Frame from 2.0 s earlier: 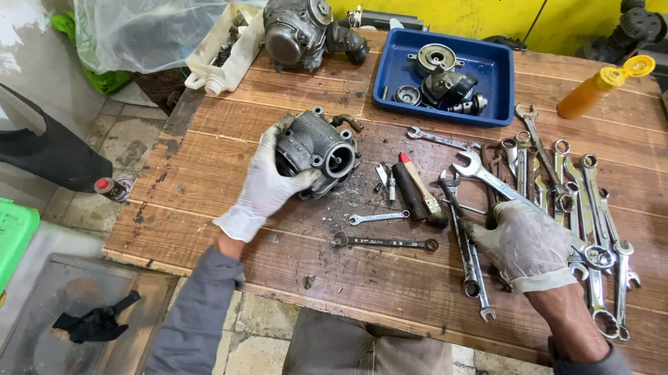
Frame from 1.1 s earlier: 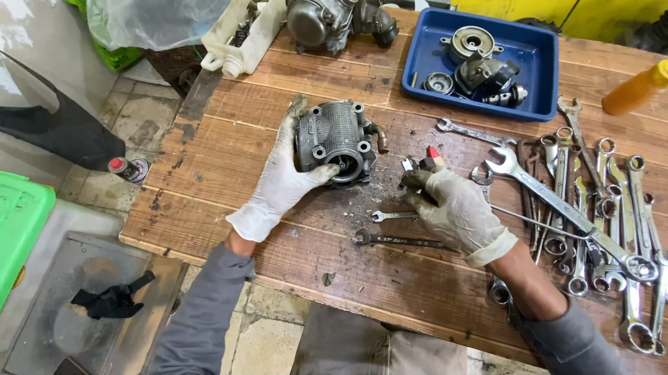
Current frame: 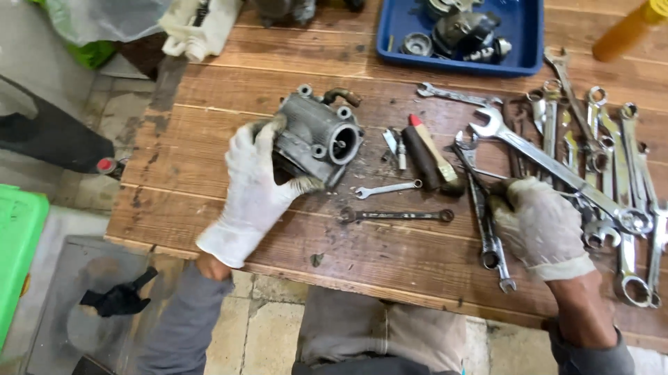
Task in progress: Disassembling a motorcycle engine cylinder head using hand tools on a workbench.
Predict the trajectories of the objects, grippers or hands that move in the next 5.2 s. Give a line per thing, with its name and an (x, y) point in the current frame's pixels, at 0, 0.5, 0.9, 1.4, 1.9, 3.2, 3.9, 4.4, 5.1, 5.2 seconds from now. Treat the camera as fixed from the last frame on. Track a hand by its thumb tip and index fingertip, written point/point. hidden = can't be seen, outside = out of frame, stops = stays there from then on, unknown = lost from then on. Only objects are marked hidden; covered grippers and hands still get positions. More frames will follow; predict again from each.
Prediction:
grey finned cylinder head: (315, 140) (322, 144) (337, 124) (339, 108) (338, 106) (340, 111) (361, 122) stops
dark metal rod tool: (482, 194) (481, 196) (464, 199) (412, 173) (390, 124) (368, 125) (381, 175) (382, 170) (379, 176) (380, 178)
left hand: (322, 179)/(281, 117) (314, 174)/(325, 101) (328, 132)/(333, 92) (335, 96)/(311, 89) (331, 91)/(303, 68) (329, 95)/(306, 89) (358, 137)/(328, 84) (352, 139)/(328, 84) (363, 147)/(326, 92) (363, 148)/(327, 92)
right hand: (489, 197)/(505, 206) (512, 207)/(515, 190) (497, 225)/(507, 203) (440, 203)/(447, 183) (412, 150)/(417, 138) (368, 146)/(387, 115) (383, 198)/(391, 190) (386, 193)/(387, 193) (378, 200)/(375, 197) (382, 203)/(378, 204)

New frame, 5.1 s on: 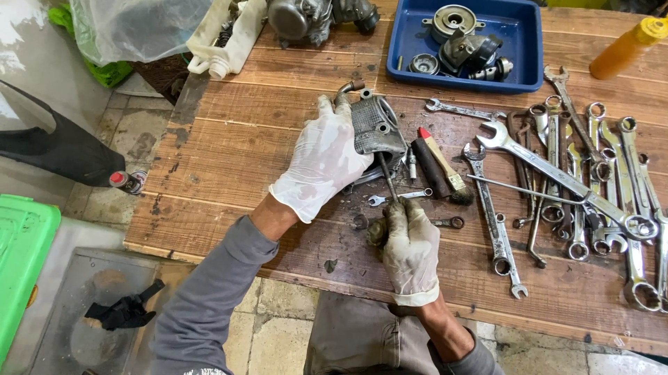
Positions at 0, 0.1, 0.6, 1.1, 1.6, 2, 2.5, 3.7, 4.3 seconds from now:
grey finned cylinder head: (373, 133) (375, 136) (376, 135) (366, 140) (371, 150) (371, 150) (371, 150) (352, 161) (349, 155)
dark metal rod tool: (389, 183) (390, 185) (397, 202) (423, 219) (427, 210) (419, 223) (415, 229) (493, 182) hidden
short steel rocker shaft pin: hidden hidden hidden (402, 164) (399, 114) hidden hidden (406, 63) (406, 63)
left hand: (375, 155)/(341, 103) (375, 156)/(341, 104) (386, 147)/(343, 92) (376, 144)/(355, 100) (408, 120)/(416, 128) (433, 56)/(413, 63) (435, 52)/(410, 51) (323, 164)/(355, 113) (336, 184)/(332, 175)
right hand: (389, 205)/(385, 204) (393, 209)/(388, 210) (411, 244)/(394, 248) (440, 268)/(427, 266) (447, 250)/(430, 244) (435, 263)/(428, 255) (436, 268)/(429, 255) (503, 218)/(524, 206) (414, 191)/(413, 181)

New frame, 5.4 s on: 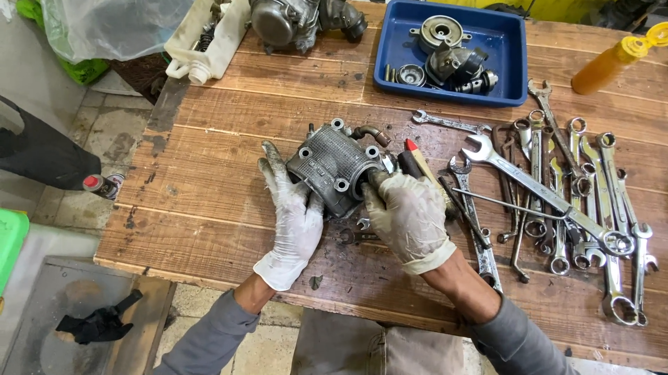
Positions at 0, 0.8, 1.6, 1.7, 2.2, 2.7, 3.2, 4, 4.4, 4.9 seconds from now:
left hand: (323, 186)/(291, 146) (328, 175)/(267, 137) (331, 183)/(277, 135) (331, 184)/(277, 135) stops
right hand: (361, 200)/(368, 179) (373, 231)/(366, 182) (367, 226)/(357, 193) (364, 225)/(356, 192) (359, 212)/(364, 179) (365, 175)/(364, 180) (358, 178)/(366, 172) (354, 187)/(359, 181) stops

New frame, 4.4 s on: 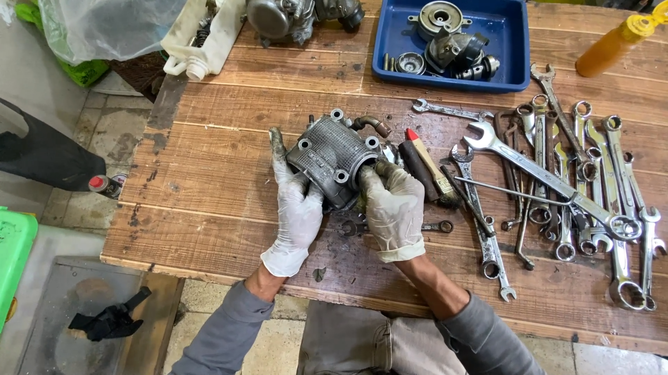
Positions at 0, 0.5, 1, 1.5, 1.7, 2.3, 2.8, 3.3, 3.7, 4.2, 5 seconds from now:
grey finned cylinder head: (334, 160) (335, 161) (336, 160) (335, 160) (335, 160) (336, 161) (329, 166) (317, 146) (323, 141) (324, 136) (322, 135)
steel rocker arm: hidden hidden (371, 176) (436, 96) (425, 58) (414, 63) stops
left hand: (323, 170)/(273, 132) (324, 169)/(273, 132) (322, 170)/(272, 134) (321, 168)/(284, 135) (320, 170)/(301, 139) (320, 170)/(289, 140) (342, 220)/(341, 201) (415, 225)/(405, 192) (294, 197)/(299, 185) (285, 100)/(295, 97) (267, 113)/(276, 110)
right hand: (355, 172)/(358, 167) (357, 175)/(359, 173) (371, 185)/(373, 179) (437, 101)/(435, 116) (431, 59)/(432, 64) (389, 161)/(387, 144) (338, 197)/(356, 148) (339, 135)/(326, 100) (329, 184)/(334, 176) (315, 180)/(331, 180) (323, 171)/(329, 182)

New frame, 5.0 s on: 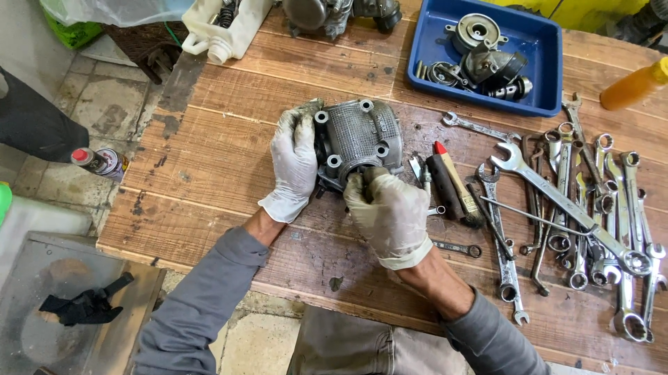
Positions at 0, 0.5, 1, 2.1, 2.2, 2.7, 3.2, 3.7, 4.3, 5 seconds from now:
grey finned cylinder head: (357, 141) (357, 144) (357, 148) (358, 145) (353, 142) (346, 122) stops
steel rocker arm: hidden (377, 193) (445, 105) (435, 73) stops
left hand: (307, 112)/(316, 110) (307, 112)/(315, 110) (308, 111)/(316, 110) (301, 106)/(305, 82) (294, 102)/(298, 81) (296, 78)/(304, 73) (300, 75)/(309, 73) (306, 72)/(314, 71) (297, 60)/(318, 64) (334, 160)/(326, 62)
right hand: (356, 179)/(362, 191) (382, 192)/(381, 192) (473, 105)/(470, 110) (370, 158)/(373, 140) (370, 151)/(370, 139) (351, 103)/(358, 106) (342, 97)/(354, 97) (334, 122)/(356, 96) (336, 93)/(362, 108) (339, 90)/(344, 96)

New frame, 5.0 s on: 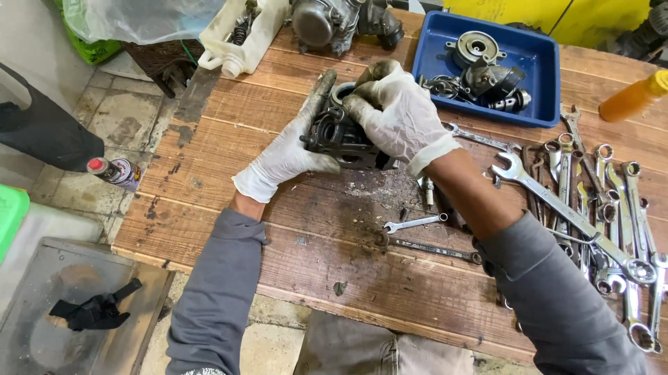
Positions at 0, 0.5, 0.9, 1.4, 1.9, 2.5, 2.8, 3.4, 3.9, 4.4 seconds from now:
grey finned cylinder head: (347, 130) (342, 126) (349, 128) (353, 128) (356, 130) (361, 121) (370, 128) (364, 124) (357, 124) (363, 126)
thin engine valve: hidden hidden hidden hidden (349, 176) (372, 208) (408, 97) (430, 58) hidden hidden
left hand: (339, 165)/(332, 75) (357, 168)/(317, 71) (348, 175)/(344, 168) (351, 161)/(351, 156) (346, 168)/(345, 169) (357, 238)/(366, 222) (411, 111)/(417, 97) (433, 65)/(426, 51) outside (352, 153)/(304, 104)
right hand: (345, 101)/(349, 107) (342, 98)/(349, 108) (347, 95)/(351, 105) (351, 101)/(356, 103) (352, 100)/(363, 94) (356, 90)/(359, 109) (360, 93)/(368, 116) (369, 98)/(381, 84) (358, 102)/(362, 101) (394, 73)/(394, 85)

